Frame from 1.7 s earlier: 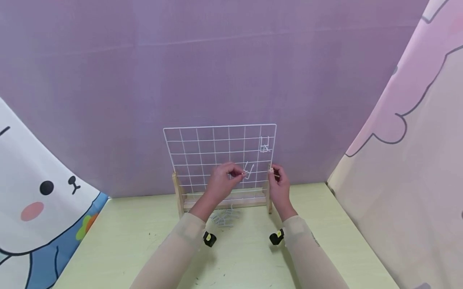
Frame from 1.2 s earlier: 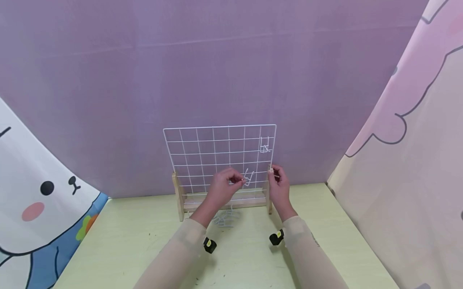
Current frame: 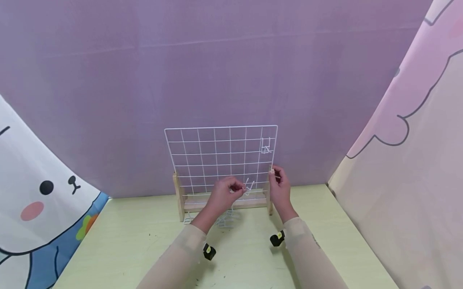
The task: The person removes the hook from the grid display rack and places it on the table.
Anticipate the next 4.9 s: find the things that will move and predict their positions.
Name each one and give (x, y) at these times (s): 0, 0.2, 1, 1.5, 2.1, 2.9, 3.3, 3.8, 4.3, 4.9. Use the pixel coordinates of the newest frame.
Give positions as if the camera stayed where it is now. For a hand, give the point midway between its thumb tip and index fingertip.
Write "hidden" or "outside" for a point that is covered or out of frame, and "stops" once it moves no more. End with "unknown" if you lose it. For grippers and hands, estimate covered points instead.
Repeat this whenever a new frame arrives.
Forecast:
white wire hook: (248, 186) (249, 189) (251, 196) (251, 201) (251, 203) (250, 208) (250, 210) (250, 213) stops
left hand: (244, 191) (244, 192) (245, 199) (246, 202) (246, 206) (246, 209) (247, 211) stops

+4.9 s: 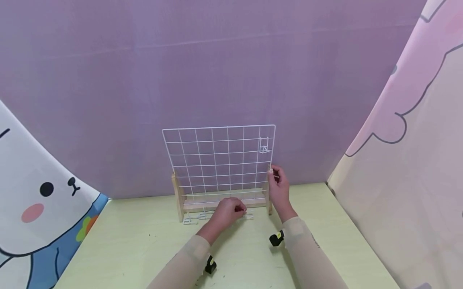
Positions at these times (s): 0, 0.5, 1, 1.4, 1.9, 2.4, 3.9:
left hand: (244, 213) (244, 213) (244, 211) (243, 210) (244, 208) (245, 195) (268, 153)

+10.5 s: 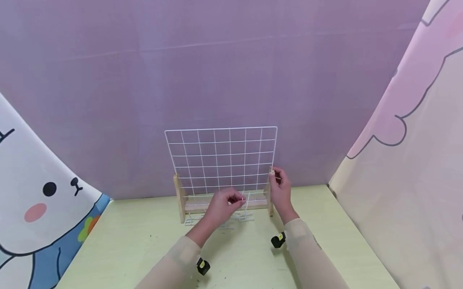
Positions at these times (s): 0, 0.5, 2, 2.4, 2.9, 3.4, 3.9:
white wire hook: (245, 202) (243, 208) (243, 220) (243, 223) stops
left hand: (244, 202) (241, 208) (240, 221) stops

